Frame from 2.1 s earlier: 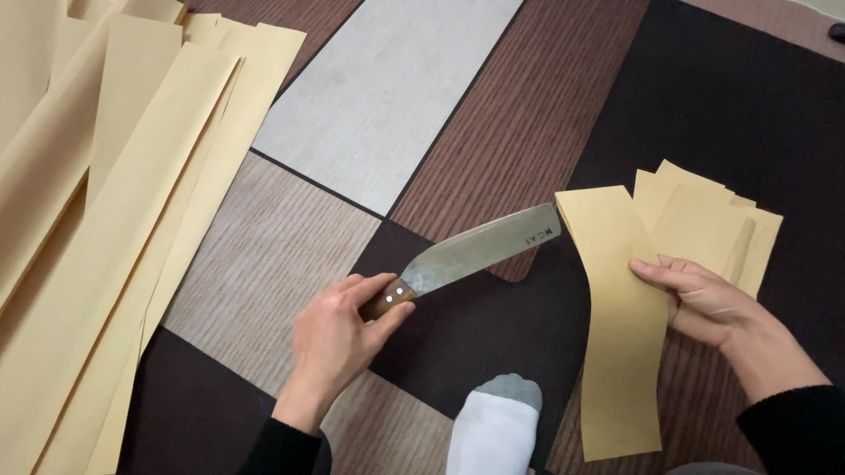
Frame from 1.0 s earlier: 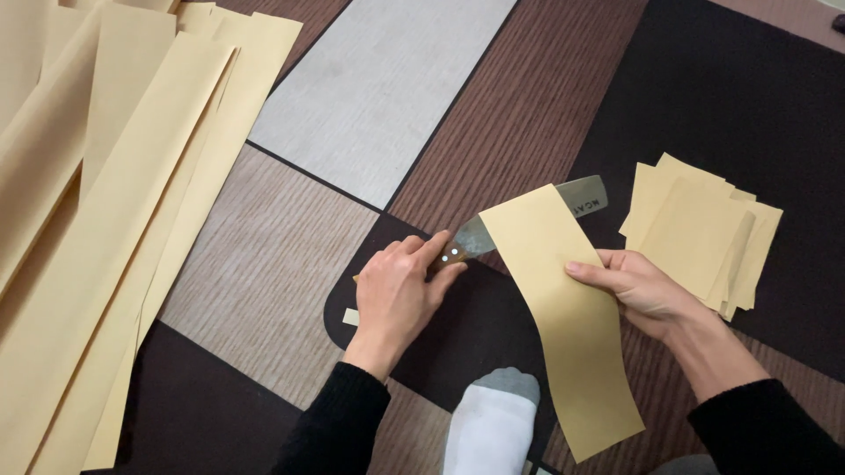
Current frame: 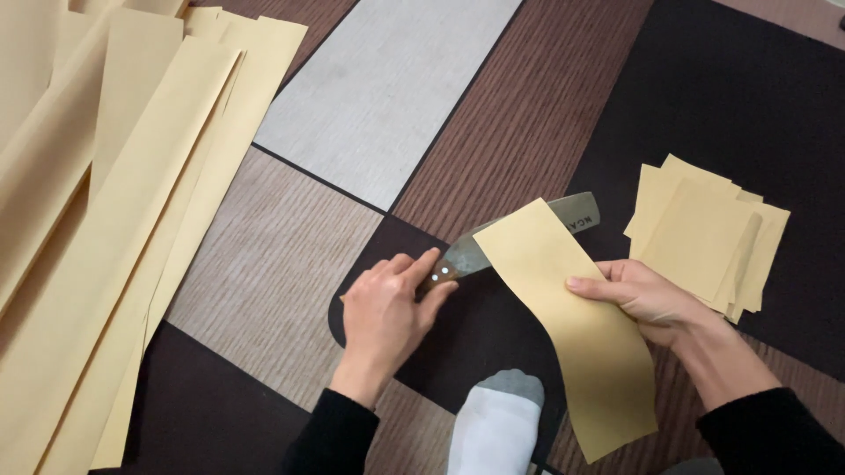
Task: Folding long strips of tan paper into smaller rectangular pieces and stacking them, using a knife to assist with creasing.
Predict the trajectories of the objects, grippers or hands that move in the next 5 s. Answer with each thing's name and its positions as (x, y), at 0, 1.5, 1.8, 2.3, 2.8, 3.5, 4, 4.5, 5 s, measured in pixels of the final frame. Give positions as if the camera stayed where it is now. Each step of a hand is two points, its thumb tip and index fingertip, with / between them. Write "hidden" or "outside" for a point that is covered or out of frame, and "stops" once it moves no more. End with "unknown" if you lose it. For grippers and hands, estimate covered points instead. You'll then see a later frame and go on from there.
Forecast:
knife with wooden handle: (466, 256) (312, 233) stops
tan paper strip: (585, 323) (448, 255) (478, 276) (486, 282) (481, 285) (479, 285) (480, 287) (495, 291) (510, 289)
left hand: (446, 283)/(431, 252) (348, 222)/(351, 210) (478, 309)/(501, 260) (493, 311)/(495, 268) (435, 289)/(443, 250) (423, 278)/(437, 247) (435, 269)/(443, 243) (437, 243)/(439, 251) (350, 249)/(335, 220)
right hand: (574, 287)/(571, 296) (560, 291)/(555, 293) (541, 288)/(535, 291) (530, 294)/(528, 300) (532, 296)/(527, 300) (532, 297)/(529, 300) (534, 298)/(531, 302) (582, 289)/(536, 303) (538, 307)/(531, 312)

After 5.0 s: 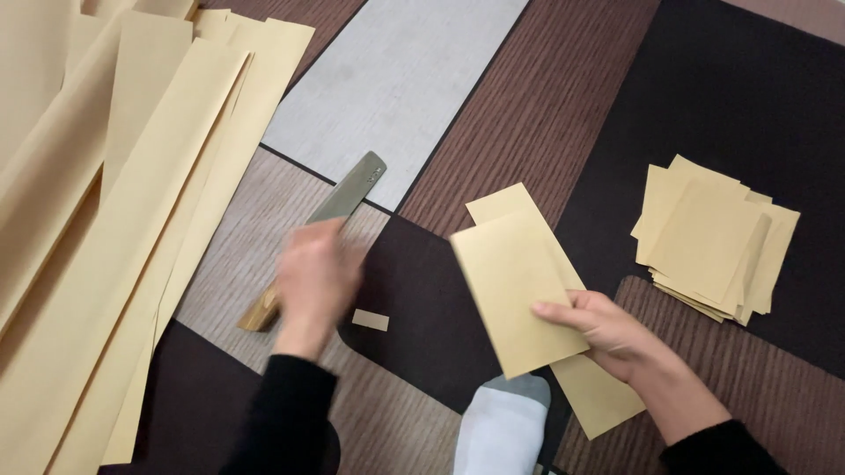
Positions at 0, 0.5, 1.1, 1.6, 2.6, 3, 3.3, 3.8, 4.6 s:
knife with wooden handle: (323, 224) (338, 251) (399, 281) (446, 265) (433, 271) (452, 267) (384, 237) (301, 253) (302, 253)
tan paper strip: (518, 293) (547, 278) (573, 274) (525, 292) (554, 285) (532, 298) (551, 304) (712, 241) (686, 214)
tan paper strip: (585, 376) (585, 376) (585, 376) (585, 376) (585, 376) (585, 376) (585, 376) (585, 376) (569, 308)
left hand: (358, 252)/(343, 223) (331, 289)/(303, 270) (371, 320)/(360, 292) (426, 295)/(412, 270) (405, 308)/(389, 271) (427, 303)/(413, 269) (373, 278)/(353, 256) (304, 289)/(265, 268) (490, 289)/(478, 285)
right hand: (546, 311)/(538, 316) (576, 299)/(562, 304) (595, 293)/(579, 305) (548, 314)/(539, 323) (585, 302)/(579, 311) (561, 314)/(557, 323) (583, 319)/(580, 327) (743, 273)/(776, 275) (572, 295)/(567, 291)

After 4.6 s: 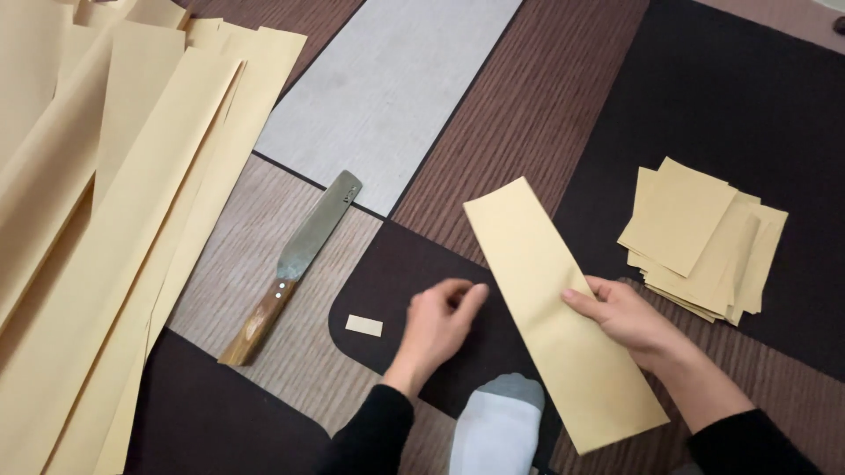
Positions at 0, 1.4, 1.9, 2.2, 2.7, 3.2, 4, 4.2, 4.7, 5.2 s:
knife with wooden handle: (294, 261) (294, 261) (294, 261) (294, 261) (294, 261) (294, 261) (294, 261) (294, 261) (292, 262) (383, 288)
tan paper strip: (560, 314) (503, 297) (501, 299) (499, 301) (499, 302) (498, 303) (502, 335) (508, 320) (550, 289) (569, 286)
left hand: (484, 293)/(473, 290) (497, 314)/(506, 281) (448, 299)/(460, 259) (446, 302)/(457, 267) (440, 296)/(454, 268) (441, 323)/(453, 264) (468, 282)/(468, 287) (441, 262)/(437, 248) (298, 299)/(277, 283) (372, 325)/(353, 303)
right hand: (567, 298)/(563, 294) (546, 305)/(544, 312) (548, 307)/(545, 314) (549, 308)/(546, 316) (552, 310)/(549, 316) (552, 312)/(549, 317) (533, 348)/(530, 357) (533, 337)/(535, 346) (576, 302)/(557, 306) (605, 300)/(582, 294)

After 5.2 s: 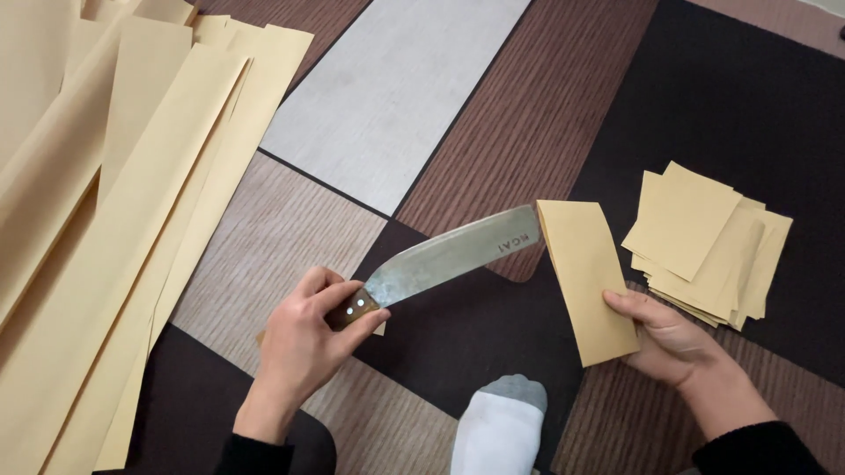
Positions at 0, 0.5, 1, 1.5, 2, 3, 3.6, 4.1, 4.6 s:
knife with wooden handle: (400, 280) (403, 284) (403, 285) (439, 280) (456, 267) (453, 279) (341, 263) (439, 269) (439, 269)
tan paper strip: (588, 281) (582, 283) (579, 282) (535, 298) (526, 304) (531, 310) (681, 258) (696, 213) (696, 213)
long tan paper strip: (118, 255) (118, 255) (118, 255) (118, 255) (118, 255) (118, 255) (118, 255) (118, 255) (165, 252)
left hand: (385, 318)/(365, 295) (385, 324)/(366, 298) (385, 325)/(367, 299) (423, 312)/(405, 291) (448, 294)/(429, 274) (437, 306)/(422, 281) (323, 292)/(300, 286) (285, 286)/(250, 259) (185, 306)/(156, 299)
right hand: (614, 299)/(590, 293) (606, 300)/(582, 306) (606, 298)/(582, 300) (557, 320)/(547, 328) (544, 321)/(536, 331) (554, 328)/(548, 339) (704, 277)/(700, 280) (708, 291)/(735, 280) (619, 299)/(631, 275)

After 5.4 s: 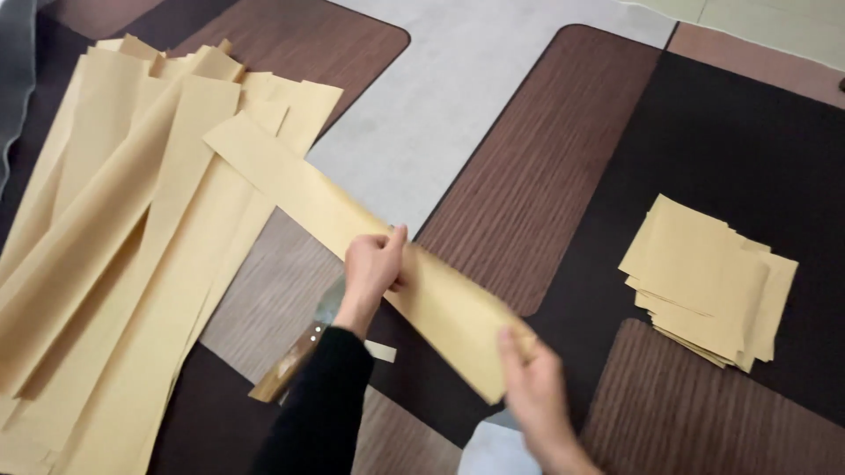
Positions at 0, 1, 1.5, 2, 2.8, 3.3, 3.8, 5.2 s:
long tan paper strip: (363, 247) (374, 300) (510, 317) (512, 316) (510, 316) (522, 324) (553, 342) (552, 344)
left hand: (400, 229)/(398, 267) (322, 235)/(331, 230) (506, 353)/(519, 319) (508, 357)/(520, 326) (510, 356)/(520, 327) (500, 349)/(513, 320) (457, 346)/(455, 305) (431, 355)/(446, 306)
right hand: (505, 338)/(492, 333) (608, 328)/(593, 328) (630, 321)/(597, 333) (599, 330)/(586, 331) (601, 328)/(584, 331) (617, 335)/(614, 336) (662, 347)/(663, 351) (672, 344)/(672, 348)

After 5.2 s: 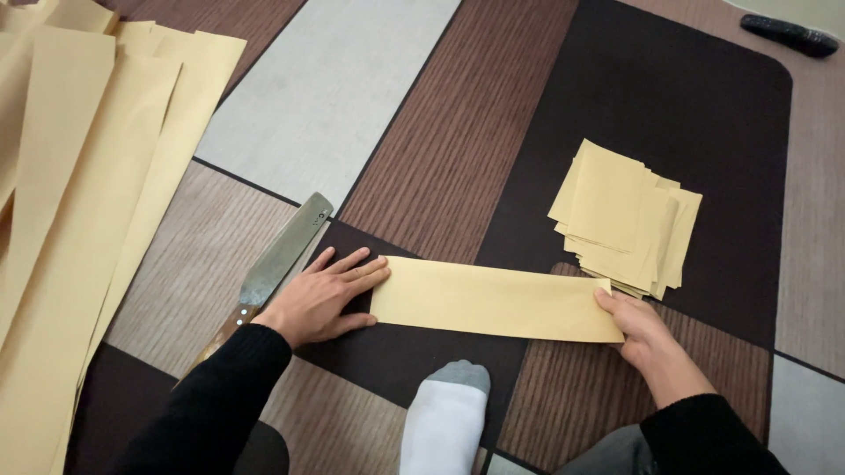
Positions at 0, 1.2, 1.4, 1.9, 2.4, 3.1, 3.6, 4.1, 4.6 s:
knife with wooden handle: (257, 290) (257, 290) (257, 290) (251, 292) (352, 274) (353, 268) (350, 266) (344, 263) (371, 245)
long tan paper strip: (494, 300) (513, 332) (515, 334) (540, 316) (554, 312) (551, 309) (551, 306) (551, 300) (515, 301)
left hand: (374, 321)/(388, 270) (439, 275)/(437, 263) (439, 268)/(434, 254) (252, 324)/(225, 320) (341, 308)/(322, 287) (342, 302)/(324, 282) (339, 303)/(321, 281) (335, 301)/(316, 277) (364, 278)/(346, 257)
right hand: (602, 290)/(601, 293) (470, 312)/(468, 275) (475, 304)/(488, 305) (536, 263)/(524, 272) (549, 246)/(540, 259) (546, 244)/(533, 255) (543, 241)/(532, 252) (541, 235)/(529, 247) (493, 243)/(496, 252)

